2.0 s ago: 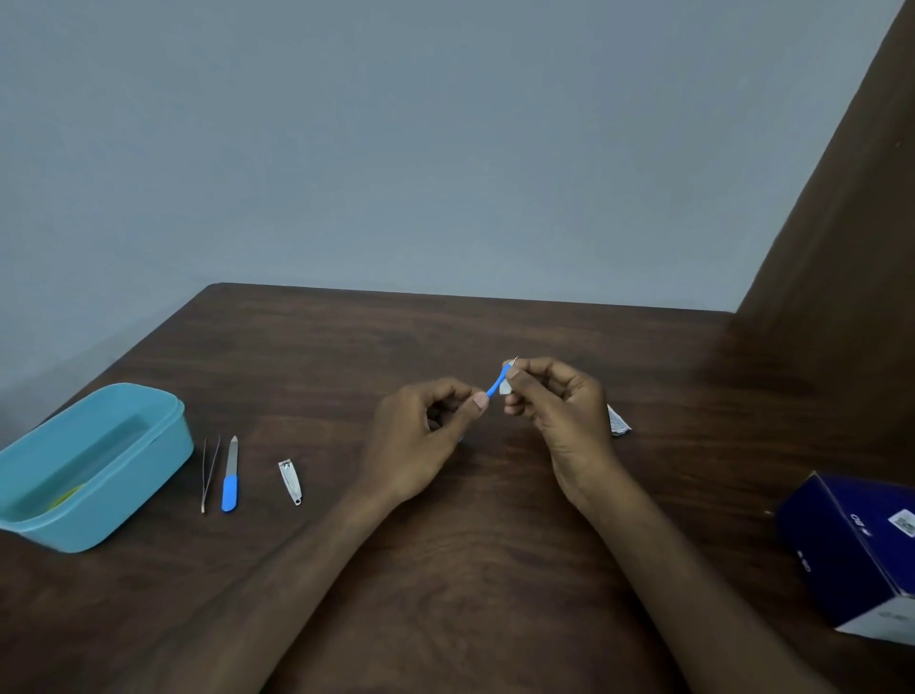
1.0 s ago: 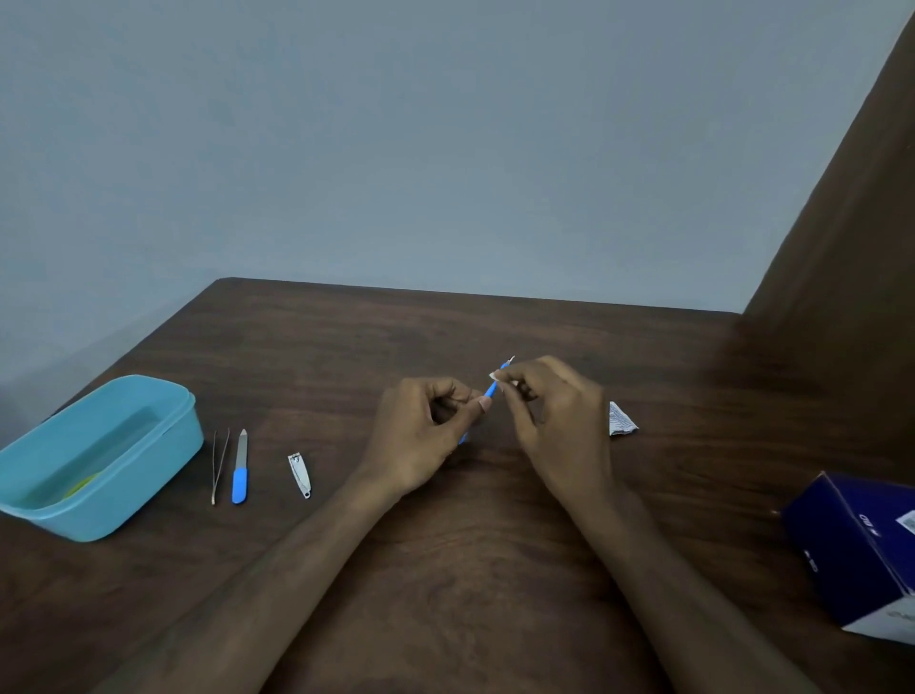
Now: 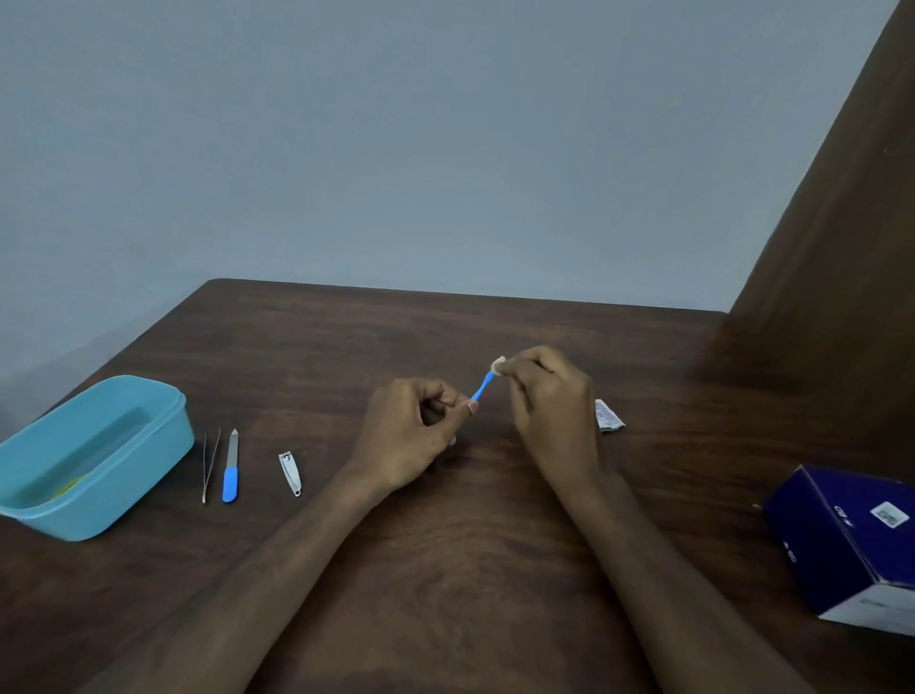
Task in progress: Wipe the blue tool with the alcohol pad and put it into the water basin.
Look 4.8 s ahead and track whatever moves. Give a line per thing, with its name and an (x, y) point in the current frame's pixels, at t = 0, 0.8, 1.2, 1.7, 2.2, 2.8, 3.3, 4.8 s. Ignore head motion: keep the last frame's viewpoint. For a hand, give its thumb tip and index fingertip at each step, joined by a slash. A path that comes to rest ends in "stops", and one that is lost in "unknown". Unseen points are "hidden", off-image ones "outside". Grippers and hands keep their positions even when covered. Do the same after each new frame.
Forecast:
blue cuticle tool with metal tip: (475, 399) (473, 399) (473, 399) (469, 396) (476, 398) (494, 391) (488, 384) (470, 378)
small white alcohol pad: (497, 365) (494, 358) (467, 389) (499, 364) (473, 388) (503, 392) (479, 370) (496, 391)
left hand: (472, 402)/(466, 417) (470, 402)/(464, 420) (469, 399)/(456, 427) (468, 396)/(461, 415) (481, 403)/(474, 403) (465, 369)/(459, 375) (449, 374)/(449, 382) (424, 350)/(428, 359)
right hand: (523, 376)/(502, 364) (522, 369)/(504, 359) (491, 386)/(477, 388) (520, 374)/(504, 360) (481, 385)/(476, 391) (505, 386)/(507, 390) (508, 371)/(496, 363) (501, 393)/(498, 391)

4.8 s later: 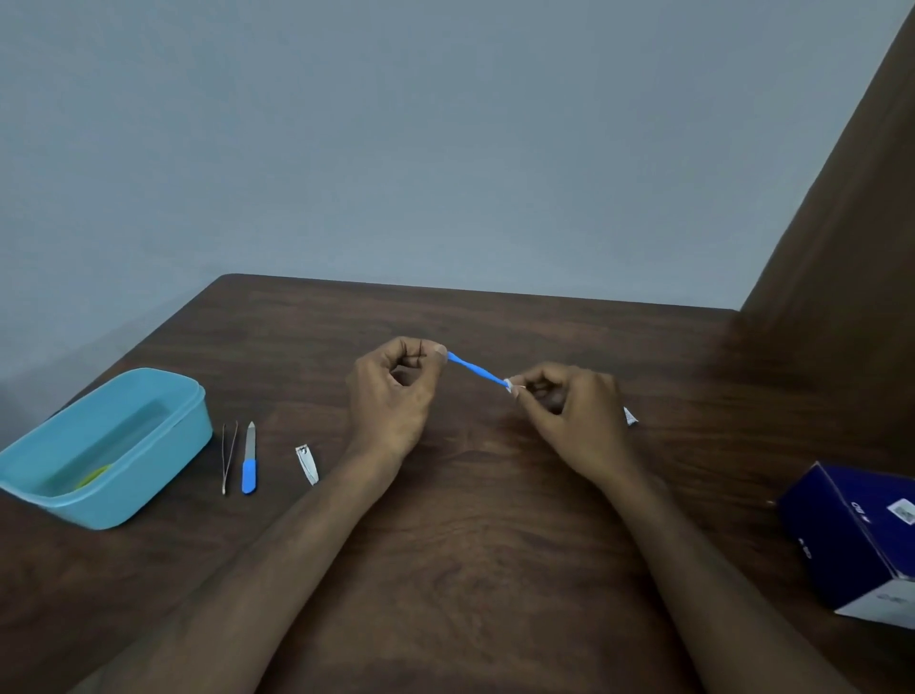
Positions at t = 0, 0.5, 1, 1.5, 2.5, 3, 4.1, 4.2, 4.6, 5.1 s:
blue cuticle tool with metal tip: (485, 373) (476, 375) (483, 380) (485, 351) (509, 381) (519, 397) (509, 384) (510, 386) (505, 372) (496, 365)
small white alcohol pad: (510, 386) (494, 402) (497, 396) (520, 378) (513, 361) (531, 359) (519, 361) (509, 370) (503, 366) (494, 369)
left hand: (440, 345)/(443, 354) (442, 338)/(443, 348) (444, 345)/(446, 356) (437, 337)/(453, 354) (496, 406)/(499, 412) (502, 429)/(502, 427) (492, 419)/(495, 415) (492, 422)/(495, 419) (489, 407)/(490, 409) (497, 392)/(483, 398)
right hand: (515, 389)/(512, 386) (500, 395)/(497, 398) (490, 396)/(495, 390) (525, 369)/(525, 376) (529, 358)/(527, 352) (543, 362)/(540, 358) (538, 364)/(530, 359) (527, 368)/(519, 365) (509, 367)/(512, 361) (500, 366)/(493, 370)

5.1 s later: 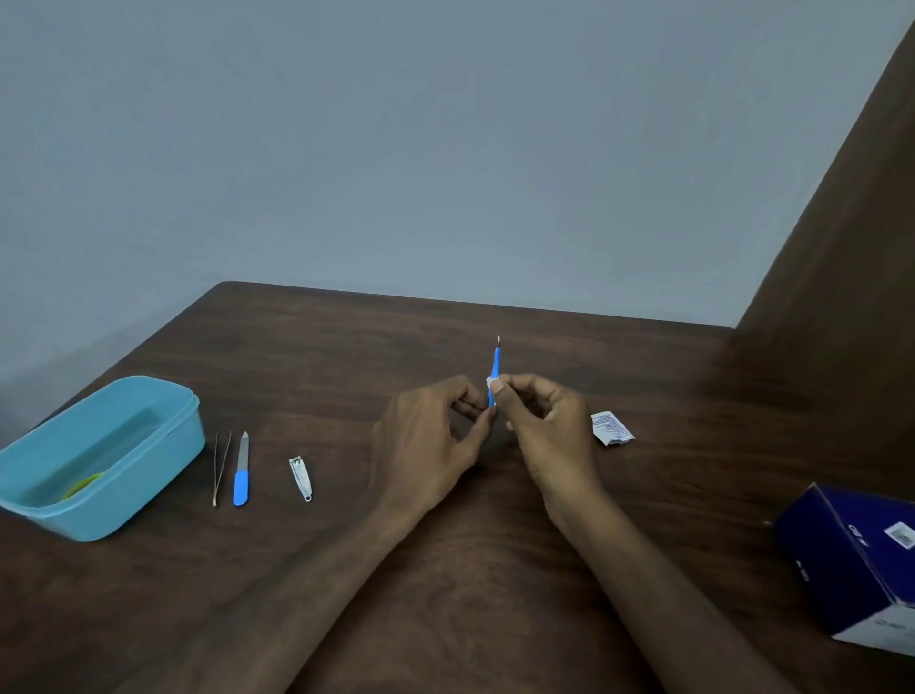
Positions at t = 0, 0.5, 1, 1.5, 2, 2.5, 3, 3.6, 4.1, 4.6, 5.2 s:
blue cuticle tool with metal tip: (493, 379) (505, 382) (486, 382) (483, 389) (483, 395) (469, 377) (467, 373) (476, 387) (473, 394) (497, 375) (503, 385)
small white alcohol pad: (492, 384) (502, 371) (486, 386) (482, 388) (482, 394) (486, 393) (485, 392) (476, 397) (471, 400) (496, 376) (522, 356)
left hand: (495, 407)/(480, 412) (500, 409)/(497, 416) (493, 400)/(483, 403) (500, 399)/(479, 408) (465, 369)/(469, 358) (439, 348)/(439, 360) (439, 345)/(437, 350) (455, 359)/(466, 352) (465, 363)/(462, 374) (474, 371)/(488, 366) (500, 409)/(484, 411)
right hand: (498, 380)/(491, 384) (508, 370)/(497, 374) (490, 386)/(482, 390) (485, 388)/(479, 393) (484, 391)/(478, 406) (491, 398)/(490, 402) (487, 394)/(485, 394) (481, 399)/(477, 400) (474, 402)/(473, 405) (500, 375)/(494, 380) (527, 355)/(520, 355)

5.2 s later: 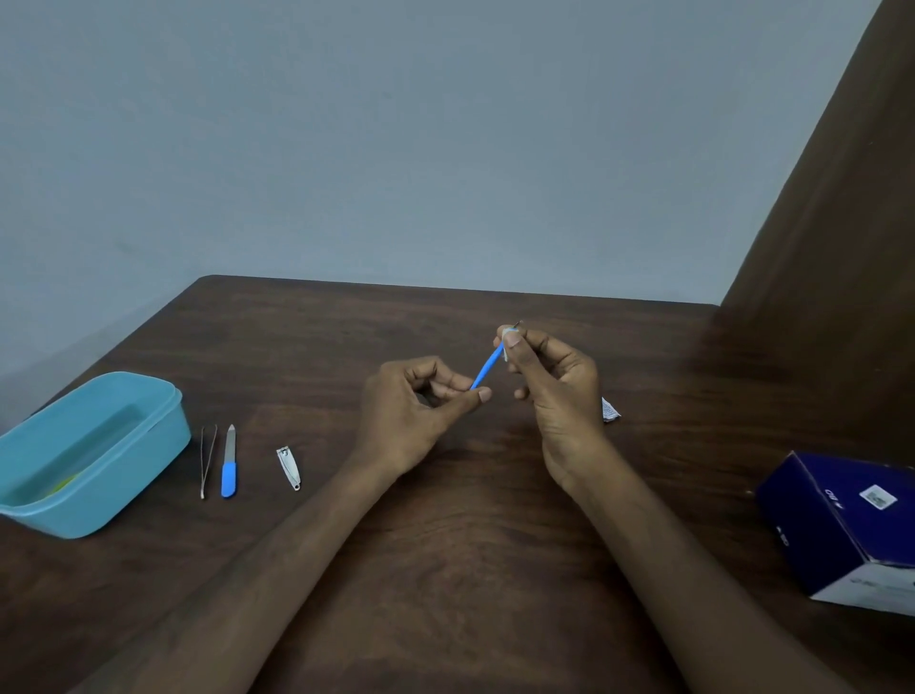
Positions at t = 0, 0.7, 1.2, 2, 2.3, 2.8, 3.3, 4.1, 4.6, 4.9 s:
blue cuticle tool with metal tip: (488, 368) (489, 371) (489, 375) (493, 378) (496, 369) (463, 346) (362, 367) (89, 434) hidden hidden
small white alcohol pad: (506, 338) (514, 339) (504, 341) (512, 343) (548, 324) (480, 372) (383, 399) (325, 442) (323, 441) (324, 424)
left hand: (486, 391)/(470, 394) (491, 399)/(462, 410) (486, 402)/(457, 415) (486, 397)/(462, 409) (482, 387)/(477, 396) (468, 376)/(458, 375) (363, 403)/(356, 409) (29, 462)/(22, 457) (78, 442)/(12, 430) (186, 411)/(169, 414)
right hand: (511, 337)/(504, 338) (519, 338)/(512, 336) (509, 343)/(504, 336) (519, 335)/(515, 341) (555, 324)/(550, 326) (483, 366)/(480, 365) (391, 402)/(387, 398) (338, 447)/(327, 446) (336, 444)/(323, 442) (334, 425)/(327, 426)

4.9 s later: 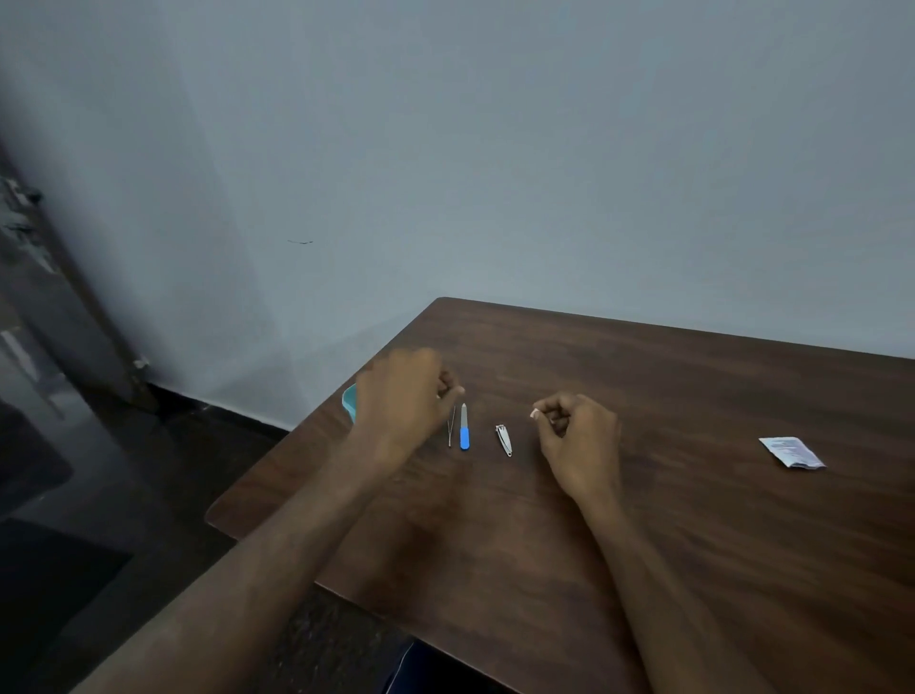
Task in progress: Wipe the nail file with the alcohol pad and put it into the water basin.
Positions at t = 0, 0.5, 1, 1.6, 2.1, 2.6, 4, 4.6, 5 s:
small white alcohol pad: (533, 414) (532, 413) (542, 412) (682, 392) (703, 388) (676, 398) (690, 392) (701, 396) (710, 396)
metal nail file with blue handle: (465, 426) hidden hidden (649, 397) (681, 408) stops
left hand: (456, 384)/(444, 384) (472, 423)/(449, 407) (471, 407)/(456, 403) (644, 399)/(647, 394) (659, 421)/(665, 407) (665, 406)/(667, 407) stops
right hand: (540, 416)/(535, 415) (537, 416)/(534, 417) (548, 413)/(545, 412) (686, 389)/(687, 392) (707, 388)/(711, 386) (689, 401)/(687, 396) (704, 397)/(704, 399) (710, 396)/(710, 397) (718, 391)/(716, 395)

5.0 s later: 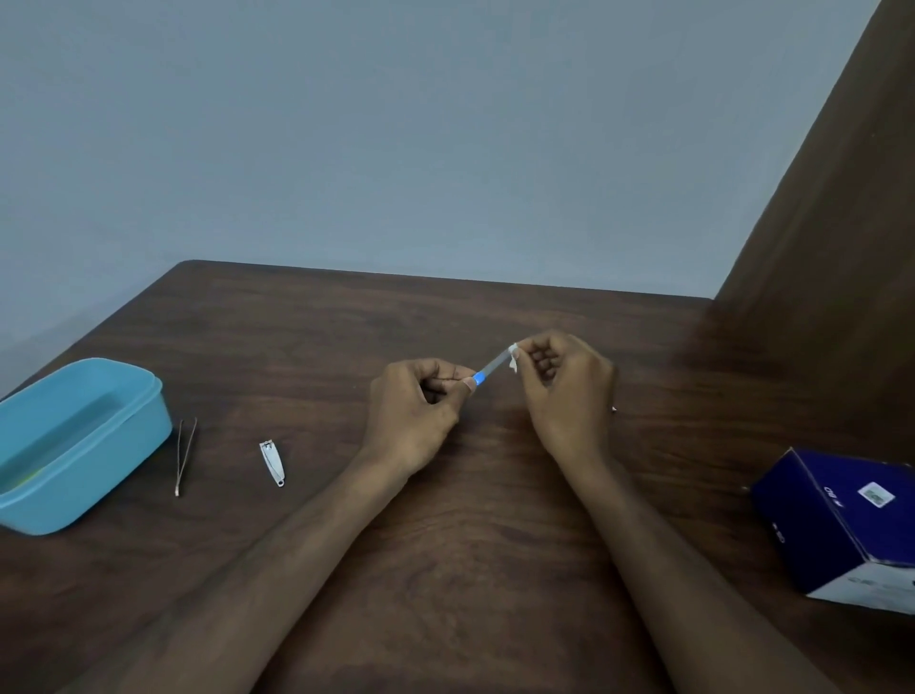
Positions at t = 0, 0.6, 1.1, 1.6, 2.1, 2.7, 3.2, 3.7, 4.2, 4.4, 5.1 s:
small white alcohol pad: (513, 356) (477, 370) (495, 388) (510, 388) (508, 346) (520, 350) (506, 354) (473, 371) (507, 347) (517, 344) (503, 343)
left hand: (468, 378)/(472, 379) (470, 378)/(472, 381) (462, 376)/(469, 378) (455, 369)/(461, 370) (457, 371)/(461, 376) (461, 375)/(467, 378) (464, 374)/(468, 378) (469, 373)/(470, 381) (467, 375)/(472, 379) (470, 375)/(477, 379) (453, 355)/(468, 371)
right hand: (520, 350)/(519, 355) (491, 372)/(491, 376) (549, 347)/(546, 347) (495, 388)/(495, 388) (511, 343)/(507, 337) (521, 346)/(514, 341) (509, 353)/(505, 349) (486, 369)/(484, 371) (514, 342)/(516, 342) (522, 339)/(527, 339) (505, 337)/(514, 336)

